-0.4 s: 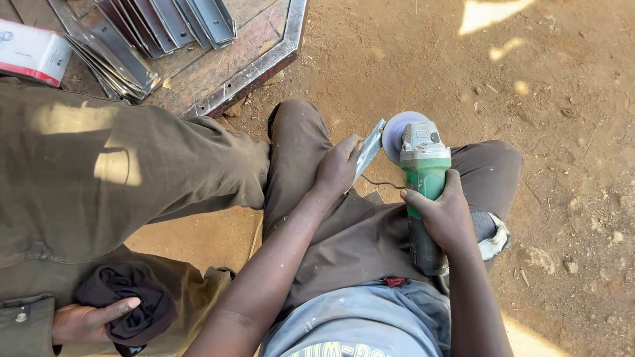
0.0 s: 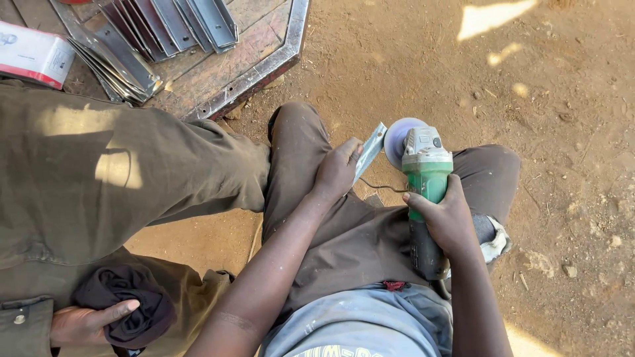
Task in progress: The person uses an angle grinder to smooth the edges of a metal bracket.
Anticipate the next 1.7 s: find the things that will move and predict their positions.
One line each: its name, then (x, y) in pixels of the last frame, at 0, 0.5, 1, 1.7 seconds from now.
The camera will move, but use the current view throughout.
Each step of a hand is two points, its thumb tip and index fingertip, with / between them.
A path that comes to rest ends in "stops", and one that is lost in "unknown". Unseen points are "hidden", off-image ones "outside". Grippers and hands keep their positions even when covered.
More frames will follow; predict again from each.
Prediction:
green angle grinder: (427, 189) (441, 190) (422, 189) (447, 176)
silver metal bracket: (369, 154) (361, 148) (359, 157) (346, 147)
left hand: (360, 148)/(365, 152) (349, 139)/(356, 144) (351, 140)/(356, 144) (350, 140)/(350, 132)
right hand: (411, 191)/(436, 182) (421, 190)/(440, 181) (399, 193)/(418, 183) (452, 175)/(431, 167)

